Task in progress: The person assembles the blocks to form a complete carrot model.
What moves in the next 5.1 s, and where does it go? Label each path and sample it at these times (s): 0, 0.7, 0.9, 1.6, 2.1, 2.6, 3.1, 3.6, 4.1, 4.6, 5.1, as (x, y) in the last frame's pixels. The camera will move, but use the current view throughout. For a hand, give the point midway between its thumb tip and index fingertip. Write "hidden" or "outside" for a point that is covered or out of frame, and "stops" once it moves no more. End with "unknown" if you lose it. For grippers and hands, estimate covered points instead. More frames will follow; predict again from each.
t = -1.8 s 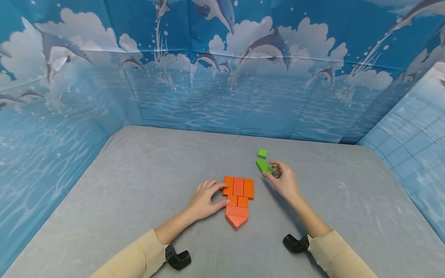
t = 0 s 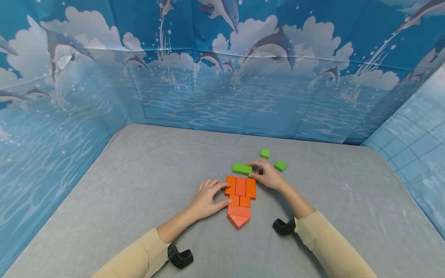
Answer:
small green square block: (281, 166) (281, 166) (281, 166) (281, 166) (281, 166) (281, 166) (269, 163) (255, 167) stops
right hand: (255, 170) (254, 171) (254, 172) (256, 167) (288, 163) (289, 167) (278, 165) (264, 169) (262, 170) (262, 170) (274, 154)

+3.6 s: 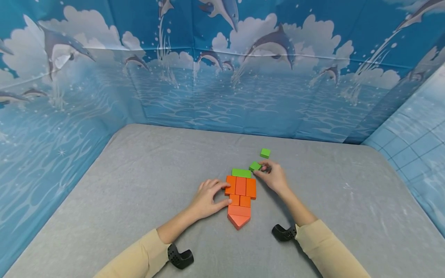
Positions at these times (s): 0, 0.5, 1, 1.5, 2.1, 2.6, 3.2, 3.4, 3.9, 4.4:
small green square block: (266, 154) (266, 154) (266, 154) (266, 154) (265, 153) (260, 151) (235, 160) (231, 162) stops
right hand: (264, 169) (262, 170) (262, 170) (274, 153) (274, 153) (268, 151) (243, 159) (241, 161) stops

